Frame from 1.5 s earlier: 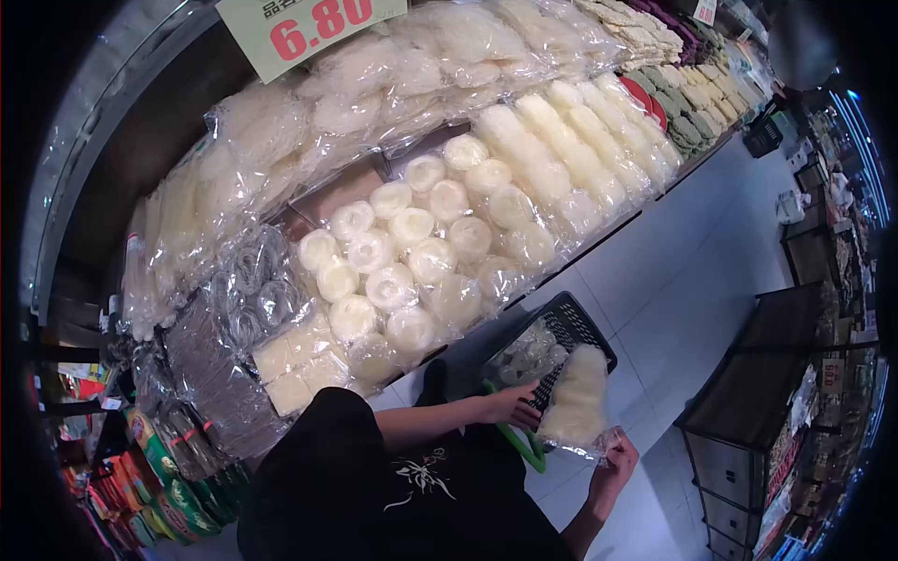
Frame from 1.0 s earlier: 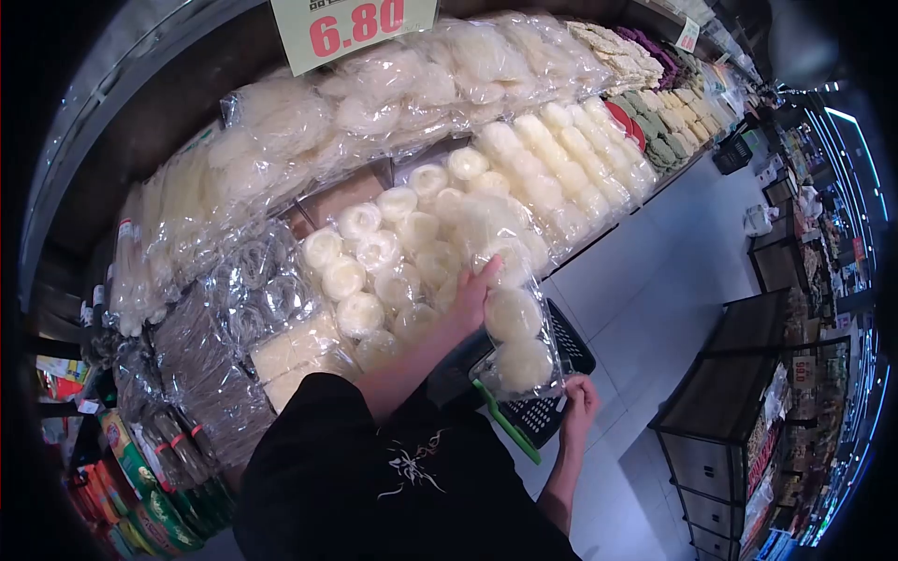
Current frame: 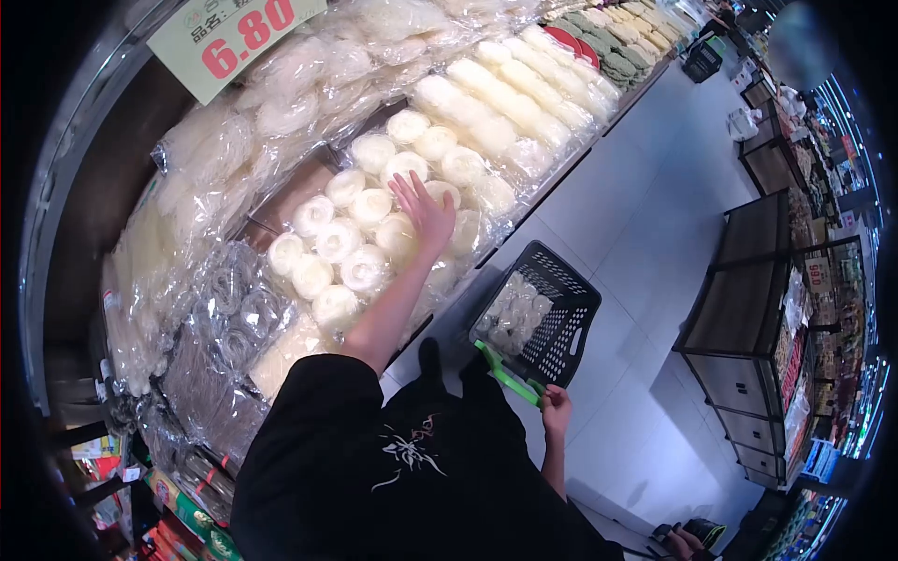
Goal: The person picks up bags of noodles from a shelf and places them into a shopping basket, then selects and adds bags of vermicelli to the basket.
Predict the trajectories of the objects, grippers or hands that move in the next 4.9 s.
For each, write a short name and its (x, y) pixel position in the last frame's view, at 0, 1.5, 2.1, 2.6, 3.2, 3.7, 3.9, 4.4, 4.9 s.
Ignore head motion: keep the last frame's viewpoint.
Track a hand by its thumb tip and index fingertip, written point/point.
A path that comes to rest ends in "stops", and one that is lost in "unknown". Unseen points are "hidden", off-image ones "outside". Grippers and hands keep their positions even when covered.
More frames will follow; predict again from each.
black shopping basket with green handle: (539, 317) (553, 300) (526, 323) (526, 321) (554, 294) (534, 306) (538, 313) stops
clear bag of round noodle nests: (514, 314) (514, 314) (513, 314) (512, 315) (533, 319) (542, 345) (552, 365) (397, 242) (387, 234)
left hand: (449, 195)/(413, 171) (523, 370)/(528, 363) (507, 402)/(503, 403) (497, 411)/(493, 407) (523, 372)/(533, 363) (499, 347)/(501, 350) (509, 331)/(533, 357) (356, 215)/(360, 215) (372, 201)/(327, 194)
right hand: (544, 396)/(548, 387) (523, 356)/(523, 358) (503, 348)/(505, 350) (498, 343)/(501, 349) (537, 337)/(538, 342) (575, 369)/(570, 376) (597, 426)/(591, 423) (480, 302)/(481, 313) (447, 292)/(448, 293)

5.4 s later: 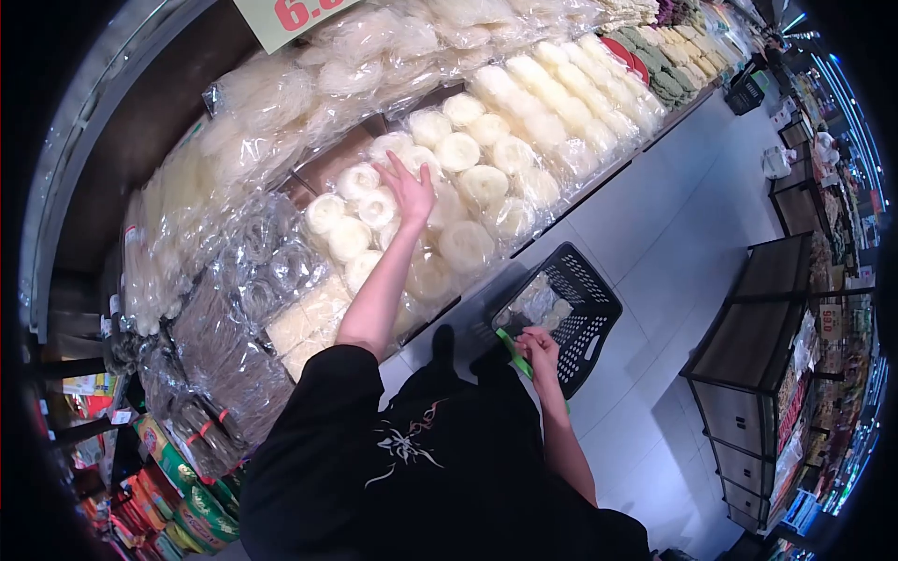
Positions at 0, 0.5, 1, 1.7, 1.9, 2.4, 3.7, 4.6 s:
black shopping basket with green handle: (558, 317) (558, 317) (585, 308) (567, 305) (535, 333) (534, 328) (567, 312) (566, 313)
clear bag of round noodle nests: (551, 322) (551, 322) (551, 322) (551, 322) (550, 321) (545, 326) (564, 353) (418, 251)
left hand: (426, 165)/(386, 153) (487, 239)/(479, 207) (557, 369)/(559, 361) (539, 372)/(539, 365) (481, 432)/(484, 424) (486, 421)/(488, 410) (530, 343)/(532, 338) (381, 206)/(382, 203)
right hand: (526, 336)/(524, 329) (556, 383)/(556, 380) (551, 367)/(550, 366) (529, 351)/(534, 351) (525, 350)/(534, 350) (525, 348)/(529, 355) (580, 364)/(568, 359) (483, 316)/(491, 296)

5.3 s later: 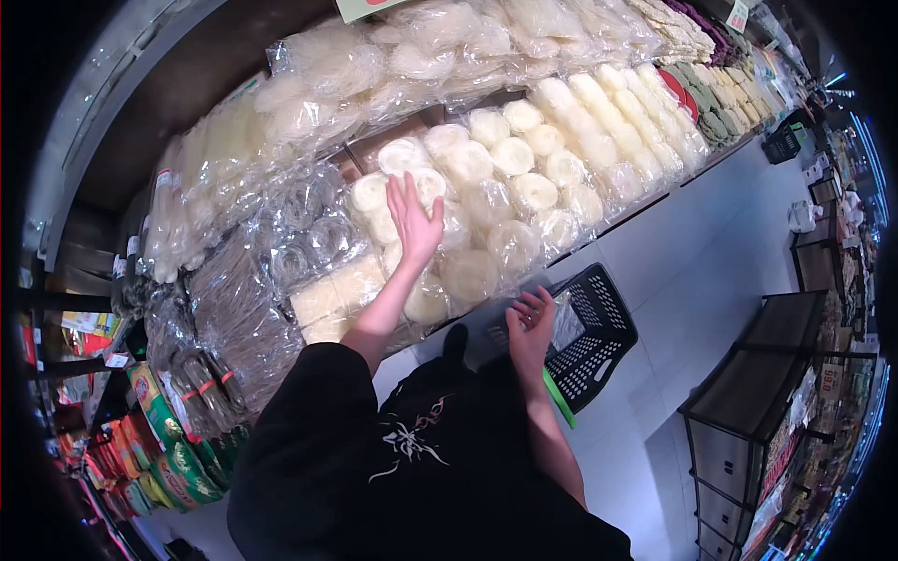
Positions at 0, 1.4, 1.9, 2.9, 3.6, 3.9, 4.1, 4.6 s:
black shopping basket with green handle: (578, 334) (578, 334) (578, 325) (576, 319) (593, 322) (582, 328) stops
clear bag of round noodle nests: (537, 310) (537, 310) (537, 310) (536, 311) (581, 348) (618, 366) (620, 365) (451, 240)
left hand: (440, 200)/(402, 174) (569, 372)/(571, 364) (553, 376)/(560, 371) (554, 375)/(558, 364) (572, 362)/(574, 346) (575, 328)/(564, 349) (610, 306)/(629, 334) (399, 181)/(407, 189)
right hand: (511, 311)/(538, 290) (559, 359)/(558, 359) (525, 344)/(524, 344) (526, 326)/(524, 330) (598, 357)/(590, 353) (649, 392)/(638, 378) (656, 441)/(654, 407) (511, 326)/(506, 297)

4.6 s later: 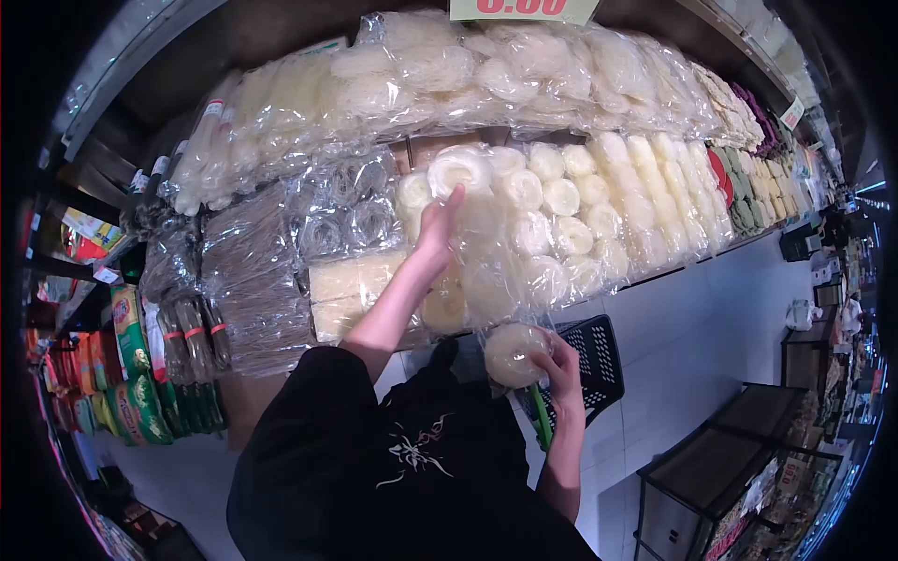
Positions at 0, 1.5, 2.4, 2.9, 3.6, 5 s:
black shopping basket with green handle: (578, 367) (578, 367) (578, 367) (571, 373) (567, 379) (629, 390)
clear bag of round noodle nests: (485, 259) (428, 238) (429, 237) (429, 239) (430, 229) (430, 229)
left hand: (459, 190)/(460, 199) (448, 189)/(424, 161) (467, 271)/(457, 230) (470, 281)/(462, 237) (543, 422)/(537, 412) (616, 396)/(611, 395)
right hand: (531, 356)/(532, 328) (469, 307)/(467, 309) (450, 345)/(445, 338) (539, 434)/(543, 440) (531, 426)/(530, 436) (600, 416)/(594, 428)

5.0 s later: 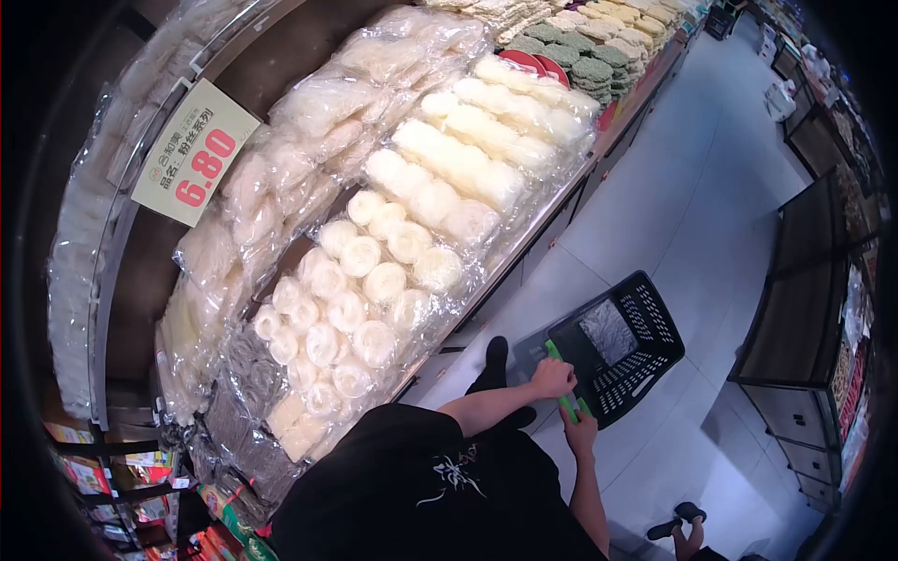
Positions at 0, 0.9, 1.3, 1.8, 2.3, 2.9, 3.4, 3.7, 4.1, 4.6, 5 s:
black shopping basket with green handle: (606, 351) (639, 278) (653, 274) (659, 284) (664, 276) (695, 262) (689, 263) (681, 266) (669, 270) (666, 269) (676, 262)
clear bag of square vermicelli bundles: (428, 195) (428, 195) (431, 195) (428, 220) (466, 245) (665, 298) (640, 338) (639, 315) (638, 310) (634, 322) (623, 322)
left hand: (572, 379)/(568, 379) (423, 212)/(396, 213) (443, 197)/(429, 210) (427, 214)/(422, 214) (471, 258)/(462, 251) (676, 281)/(674, 282) (652, 330)/(652, 322) (645, 335)/(650, 331) (641, 337)/(648, 331) (637, 339)/(645, 331) (643, 331)/(650, 326)
right hand: (562, 410)/(571, 420) (652, 363)/(657, 359) (637, 319)/(633, 323) (615, 328)/(618, 325) (613, 320)/(616, 321) (695, 299)/(673, 294) (651, 325)/(646, 330) (649, 307)/(646, 309) (646, 305)/(648, 305) (639, 321)/(643, 324) (642, 329)/(648, 326)

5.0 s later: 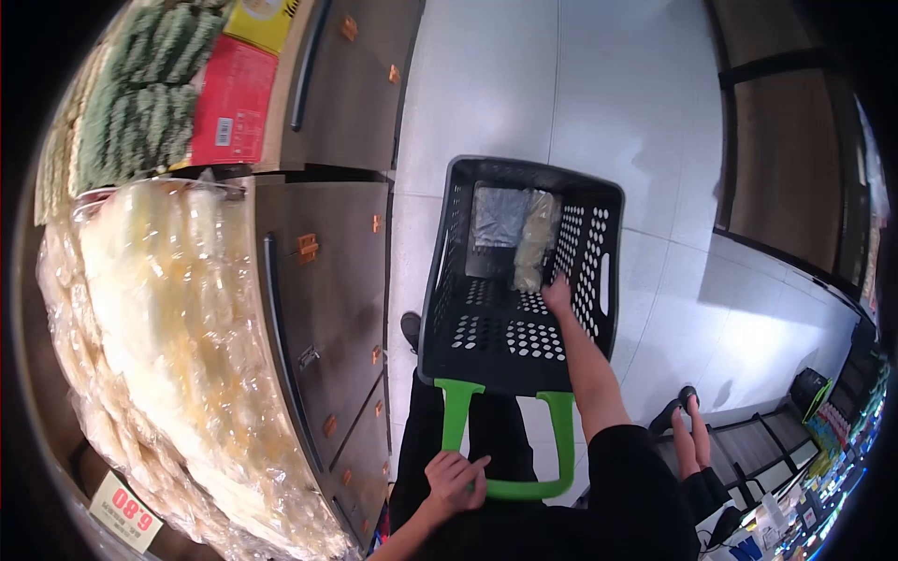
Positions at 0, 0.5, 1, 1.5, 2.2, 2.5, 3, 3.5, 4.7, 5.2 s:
black shopping basket with green handle: (522, 275) (412, 457) (421, 405) (422, 406) (450, 383) (447, 387) (444, 391) (448, 461) (506, 290) (513, 291)
clear bag of square vermicelli bundles: (173, 397) (173, 397) (173, 397) (172, 394) (176, 387) (178, 385) (168, 499) (413, 475) (495, 247) (499, 250)
left hand: (476, 470)/(485, 460) (415, 520)/(413, 507) (197, 457)/(182, 446) (159, 408)/(164, 402) (161, 397)/(165, 402) (147, 393)/(163, 387) (155, 514)/(147, 494) (374, 464)/(371, 430) (460, 492)/(470, 481) (456, 492)/(468, 484)
right hand: (546, 287)/(557, 269) (510, 423)/(509, 410) (439, 472)/(439, 460) (456, 488)/(458, 481) (462, 461)/(471, 453) (457, 464)/(467, 458) (440, 470)/(437, 459) (417, 537)/(414, 505) (493, 265)/(496, 262) (500, 272)/(503, 274)

